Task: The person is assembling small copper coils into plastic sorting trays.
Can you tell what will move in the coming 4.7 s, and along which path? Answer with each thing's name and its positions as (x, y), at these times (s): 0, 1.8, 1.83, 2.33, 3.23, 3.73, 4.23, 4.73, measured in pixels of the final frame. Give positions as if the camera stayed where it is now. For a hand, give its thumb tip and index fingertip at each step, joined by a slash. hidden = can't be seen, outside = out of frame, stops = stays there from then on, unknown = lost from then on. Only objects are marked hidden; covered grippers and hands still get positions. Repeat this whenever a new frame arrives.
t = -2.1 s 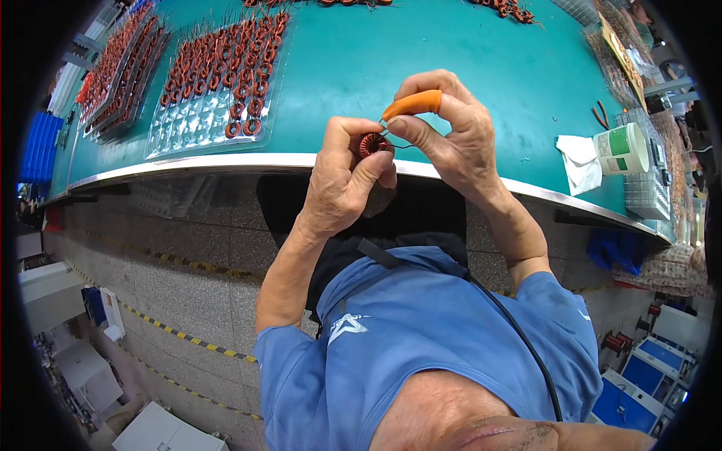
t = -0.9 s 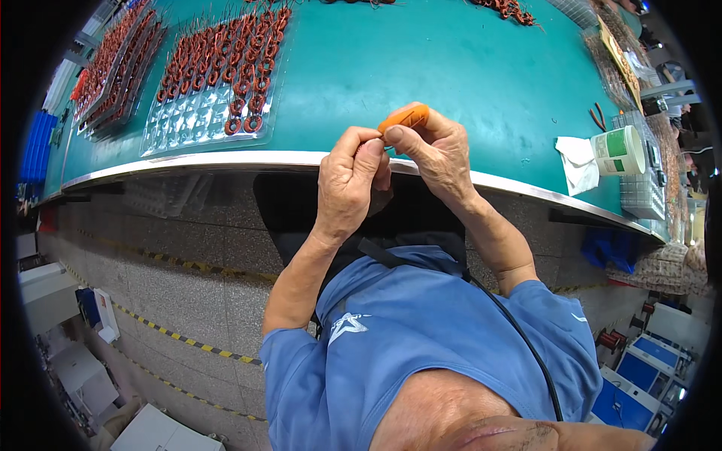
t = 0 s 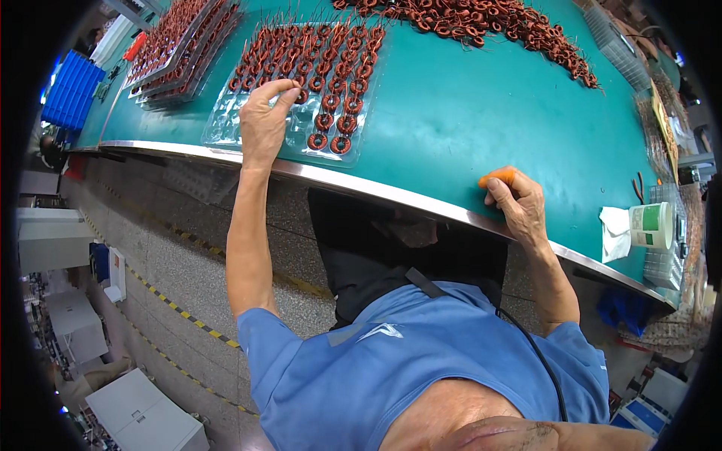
copper wire ring coil: hidden (518, 85) (518, 91) (466, 151) (486, 174) (461, 177) (446, 171) (464, 184)
left hand: (296, 90)/(294, 86) (381, 124)/(387, 110) (417, 135)/(420, 117) (476, 152)/(480, 138) (481, 159)/(495, 159) (467, 168)/(479, 165) (466, 183)/(465, 152) (476, 191)/(475, 168)
right hand: (490, 180)/(484, 182) (513, 87)/(519, 74) (508, 96)/(517, 80) (503, 165)/(528, 134) (519, 152)/(509, 148) (506, 159)/(496, 158) (501, 168)/(478, 157) (509, 170)/(490, 174)

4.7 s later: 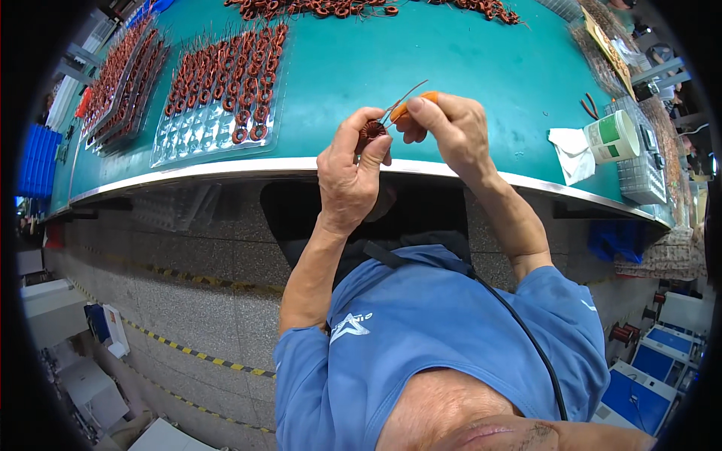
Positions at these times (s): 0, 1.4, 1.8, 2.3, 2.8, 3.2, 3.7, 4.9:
copper wire ring coil: (373, 132) (367, 142) (392, 142) (390, 150) (360, 128) (384, 142) (378, 143) (340, 162)
left hand: (386, 134)/(380, 114) (373, 138)/(379, 132) (399, 150)/(396, 127) (400, 162)/(394, 140) (382, 134)/(363, 118) (396, 148)/(383, 127) (388, 142)/(385, 130) (346, 153)/(363, 149)
right hand: (412, 104)/(400, 117) (435, 120)/(425, 117) (414, 131)/(405, 138) (411, 138)/(404, 146) (415, 127)/(408, 137) (403, 125)/(395, 129) (387, 137)/(386, 126) (407, 114)/(396, 109)

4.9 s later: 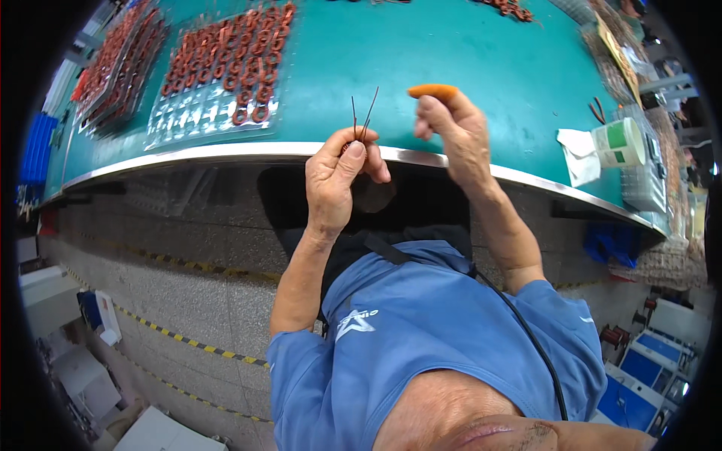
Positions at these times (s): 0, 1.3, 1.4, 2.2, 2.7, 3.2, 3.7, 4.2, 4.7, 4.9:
copper wire ring coil: (353, 149) (229, 101) stops
copper wire ring coil: hidden hidden hidden (423, 7) (436, 33) (380, 92) (371, 120) (384, 132) (378, 125) (374, 119)
left hand: (357, 140)/(375, 137) (222, 96)/(220, 94) (223, 96)/(221, 94) (228, 98)/(224, 97) (228, 97)/(218, 89) (377, 111)/(363, 73) (369, 121)/(381, 111) (405, 139)/(396, 112) (391, 120)/(391, 104) (390, 114)/(392, 105)
right hand: (423, 104)/(411, 98) (416, 136)/(408, 125) (417, 126)/(409, 115) (414, 13)/outside (423, 38)/(424, 30) (397, 70)/(367, 87) (390, 106)/(376, 100) (406, 106)/(394, 104) (420, 112)/(418, 106) (422, 102)/(409, 98)

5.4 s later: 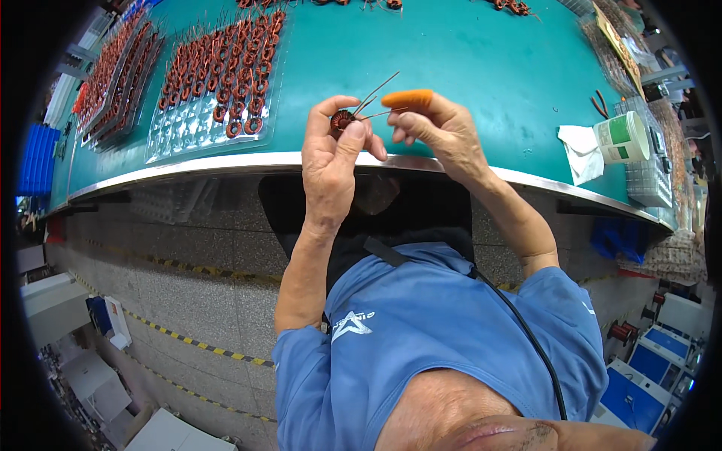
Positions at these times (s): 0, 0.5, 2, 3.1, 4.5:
copper wire ring coil: (343, 121) (364, 123) (380, 136) (382, 151) (333, 151)
left hand: (356, 119)/(356, 103) (380, 129)/(379, 109) (390, 143)/(386, 119) (404, 169)/(383, 142) (338, 147)/(344, 133)
right hand: (404, 112)/(388, 101) (416, 97)/(397, 110) (411, 116)/(401, 135) (401, 139)/(404, 144) (541, 228)/(517, 234)

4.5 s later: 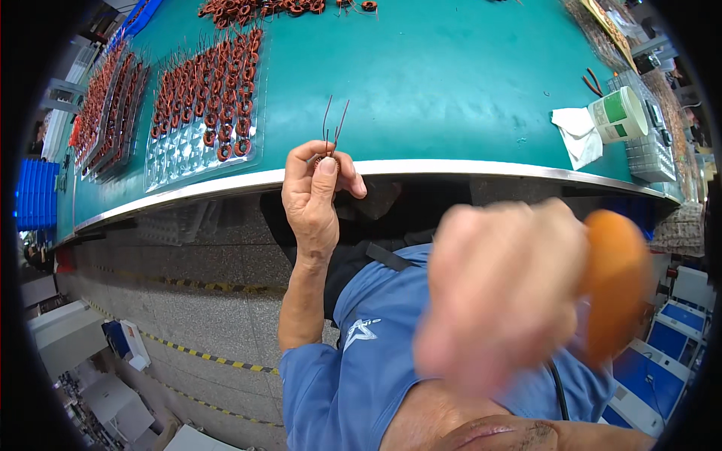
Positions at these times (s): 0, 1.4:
copper wire ring coil: (324, 162) (213, 151)
left hand: (328, 158)/(334, 143) (208, 145)/(205, 144)
right hand: (532, 230)/(510, 237) (393, 162)/(376, 134)

